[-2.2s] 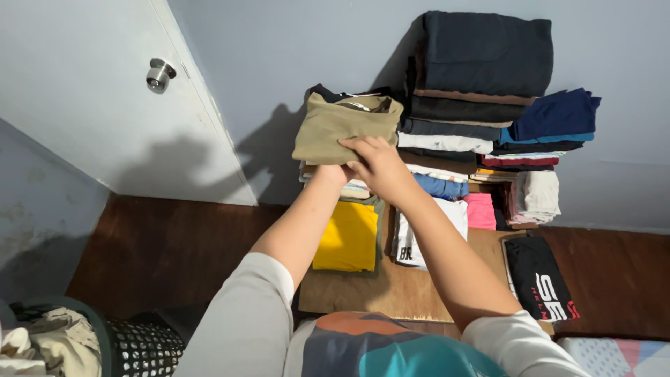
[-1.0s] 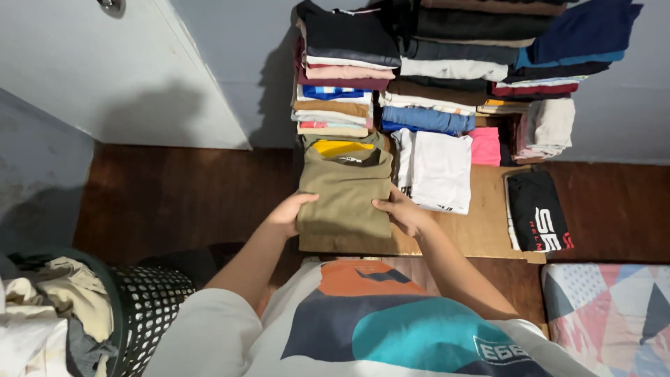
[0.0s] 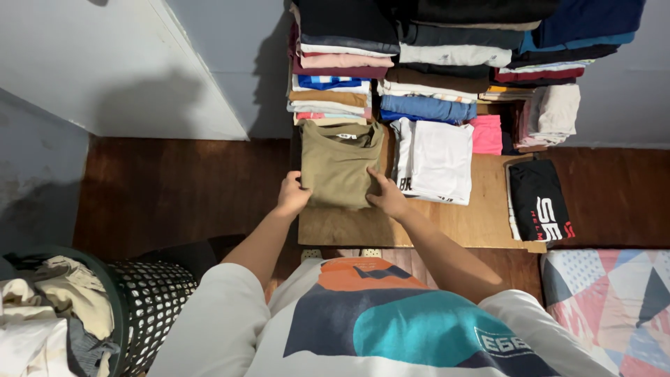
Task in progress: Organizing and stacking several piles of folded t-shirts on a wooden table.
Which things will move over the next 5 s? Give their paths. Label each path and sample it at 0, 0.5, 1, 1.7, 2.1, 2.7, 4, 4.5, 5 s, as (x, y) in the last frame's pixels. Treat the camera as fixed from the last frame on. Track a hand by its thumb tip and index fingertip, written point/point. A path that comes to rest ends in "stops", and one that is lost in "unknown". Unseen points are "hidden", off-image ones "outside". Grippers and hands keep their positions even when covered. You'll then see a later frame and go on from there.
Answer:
bunch of folded shirts with black top shirt: (345, 23) (345, 23) (345, 23) (336, 16) (337, 13) (340, 24) (350, 154) (343, 174) (342, 169)
left hand: (310, 190)/(302, 173) (327, 160)/(320, 146) (339, 98)/(336, 80) (342, 72)/(334, 54) (342, 72)/(334, 56) (337, 24)/(362, 20) (303, 131)/(321, 133) (309, 163)/(317, 151) (315, 177)/(310, 155)
right hand: (367, 198)/(369, 167) (362, 165)/(358, 146) (354, 74)/(341, 47) (339, 60)/(334, 27) (347, 39)/(341, 21) (367, 38)/(347, 8) (389, 161)/(385, 137) (375, 183)/(377, 159) (373, 192)/(379, 156)

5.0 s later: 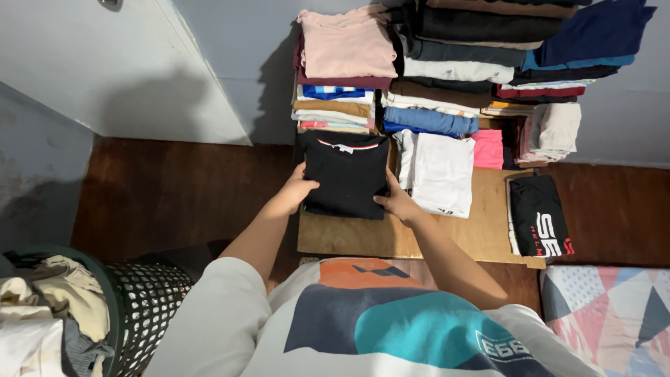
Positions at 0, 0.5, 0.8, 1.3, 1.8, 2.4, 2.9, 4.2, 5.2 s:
bunch of folded shirts with black top shirt: (344, 176) (338, 174) (336, 177) (310, 184) stops
light pink folded t-shirt: (348, 46) (348, 46) (348, 46) (348, 46) (338, 37) (341, 63) (390, 101) (405, 162) (412, 171)
left hand: (317, 183)/(313, 161) (308, 187)/(299, 161) (313, 167)/(305, 154) (337, 111)/(335, 96) (322, 88)/(329, 75) (321, 60)/(345, 58) (353, 84)/(379, 86) (368, 182)/(364, 156) (338, 150)/(334, 134)
right hand: (374, 200)/(381, 164) (372, 199)/(383, 157) (370, 160)/(369, 132) (345, 90)/(327, 61) (345, 62)/(331, 49) (343, 116)/(331, 95) (426, 113)/(417, 107) (430, 190)/(437, 157) (381, 157)/(372, 145)

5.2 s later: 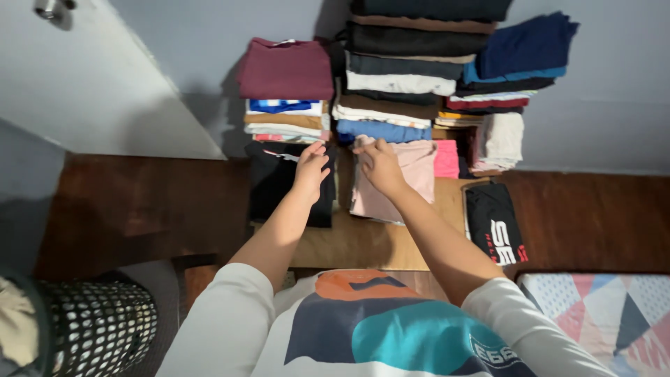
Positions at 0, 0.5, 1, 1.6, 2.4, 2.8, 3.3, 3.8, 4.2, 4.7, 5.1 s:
maroon folded t-shirt: (287, 71) (287, 71) (285, 82) (284, 72) (288, 93) (303, 136) (310, 172) (307, 175) (310, 190) stops
royal blue folded t-shirt with print: (281, 106) (281, 106) (281, 106) (281, 106) (281, 106) (281, 106) (281, 106) (281, 106) (281, 106) (303, 84) (310, 88)
left hand: (325, 158)/(321, 142) (295, 154)/(294, 140) (294, 139)/(297, 127) (297, 95)/(310, 90) (294, 86)/(310, 81) (279, 130)/(298, 129) (294, 180)/(283, 153) (289, 182)/(274, 158) (295, 144)/(287, 129) (282, 108)/(283, 111) (297, 109)/(294, 111)
right hand: (367, 163)/(357, 151) (309, 120)/(294, 95) (310, 115)/(297, 92) (309, 85)/(295, 69) (341, 110)/(347, 96) (347, 147)/(355, 129) (346, 188)/(355, 156) (348, 184)/(359, 146) (339, 126)/(336, 95) (333, 97)/(332, 87) (342, 125)/(338, 118)

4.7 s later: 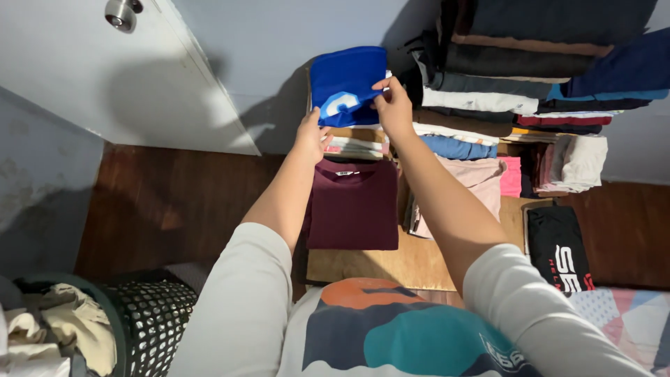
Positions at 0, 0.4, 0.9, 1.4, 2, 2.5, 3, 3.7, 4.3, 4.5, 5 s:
royal blue folded t-shirt with print: (349, 87) (356, 89) (363, 92) (356, 136) (361, 195) (360, 189) (360, 195) (351, 195) stops
bright white folded garment: (344, 107) (344, 107) (344, 107) (344, 107) (344, 107) (344, 107) (344, 107) (344, 107) (370, 78) (379, 75) (428, 136)
left hand: (316, 107)/(315, 109) (333, 109)/(328, 110) (344, 105)/(348, 108) (332, 149)/(344, 141) (332, 191)/(336, 162) (336, 194)/(330, 166) (341, 203)/(321, 163) (320, 126)/(320, 123) (333, 93)/(330, 91) (342, 94)/(345, 90) (368, 141)/(379, 134)
right hand: (376, 99)/(376, 88) (381, 129)/(377, 121) (408, 107)/(388, 110) (381, 115)/(385, 87) (387, 185)/(390, 147) (384, 189)/(392, 153) (380, 197)/(384, 167) (363, 195)/(356, 170) (363, 191)/(356, 170) (369, 181)/(364, 163) (444, 152)/(415, 142)

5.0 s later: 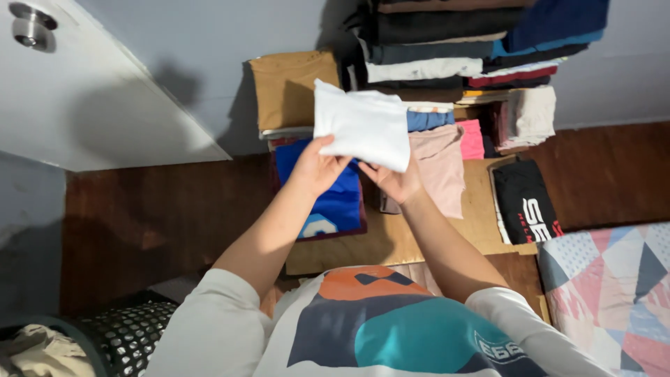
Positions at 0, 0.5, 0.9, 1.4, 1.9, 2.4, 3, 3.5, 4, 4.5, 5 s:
bright white folded garment: (361, 126) (433, 168) (428, 171) (425, 173) (436, 187) (438, 181) stops
tan folded t-shirt: (292, 90) (292, 90) (292, 90) (292, 90) (292, 90) (292, 90) (292, 90) (287, 91) (286, 122) (301, 139) (320, 191)
left hand: (331, 137)/(341, 128) (380, 177)/(378, 160) (371, 185)/(362, 168) (366, 184)/(358, 171) (349, 169)/(347, 154) (308, 171)/(305, 157) (297, 170)/(300, 160) (289, 160)/(297, 150) (265, 122)/(287, 110) (275, 153)/(293, 135) (295, 210)/(299, 185)
right hand: (407, 137)/(378, 131) (443, 175)/(436, 158) (438, 181)/(437, 167) (435, 183)/(453, 161) (400, 180)/(396, 161) (330, 155)/(317, 134) (310, 138)/(292, 111) (315, 116)/(297, 97) (318, 146)/(296, 128) (361, 148)/(358, 128) (363, 202)/(375, 158)

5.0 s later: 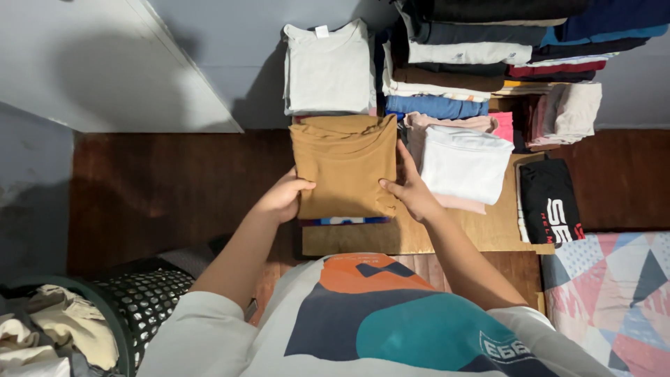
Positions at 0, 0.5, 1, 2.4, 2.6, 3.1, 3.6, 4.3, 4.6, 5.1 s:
tan folded t-shirt: (345, 169) (351, 176) (352, 182) (343, 180) stops
off-white folded t-shirt with neck tag: (328, 70) (328, 70) (328, 70) (310, 79) (301, 94) (350, 117) (441, 156) (456, 150) (450, 149) (450, 152)
left hand: (313, 185)/(317, 161) (318, 191)/(315, 169) (315, 163)/(297, 135) (332, 132)/(337, 117) (328, 116)/(338, 106) (325, 88)/(354, 75) (393, 121)/(417, 116) (398, 153)/(390, 122) (386, 157)/(402, 130) (395, 153)/(394, 135)
right hand: (382, 184)/(398, 141) (383, 193)/(382, 161) (374, 150)/(371, 138) (342, 101)/(328, 89) (341, 100)/(328, 87) (370, 158)/(358, 137) (451, 164)/(445, 150) (455, 174)/(482, 139) (454, 173)/(458, 142) (459, 176)/(460, 148)

